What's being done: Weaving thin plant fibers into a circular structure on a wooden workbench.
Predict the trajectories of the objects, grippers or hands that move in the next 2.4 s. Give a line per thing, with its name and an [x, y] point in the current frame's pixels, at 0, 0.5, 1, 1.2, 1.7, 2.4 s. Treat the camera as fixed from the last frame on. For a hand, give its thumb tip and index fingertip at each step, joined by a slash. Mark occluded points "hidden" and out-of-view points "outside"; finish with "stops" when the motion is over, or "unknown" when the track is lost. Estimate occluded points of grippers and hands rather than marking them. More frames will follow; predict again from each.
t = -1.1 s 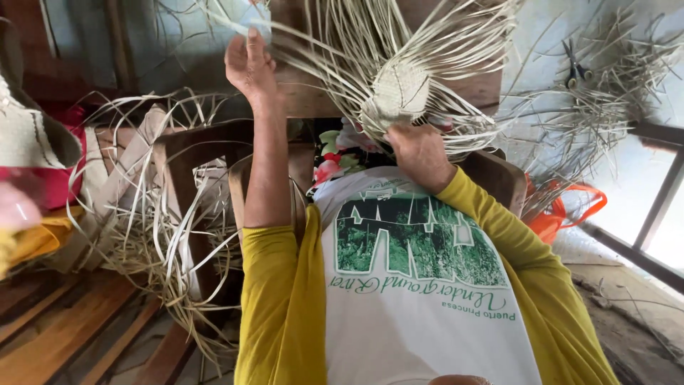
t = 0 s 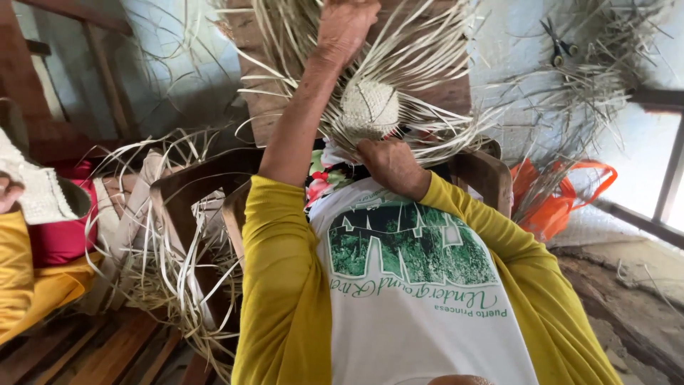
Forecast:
single thin plant fiber strand: hidden hidden hidden [446, 61] [468, 88] [399, 141]
right hand: [361, 151]/[368, 157] [358, 154]/[368, 157] [371, 124]/[377, 120] [444, 80]/[446, 55] [558, 75]/[540, 89] [412, 143]/[418, 153]

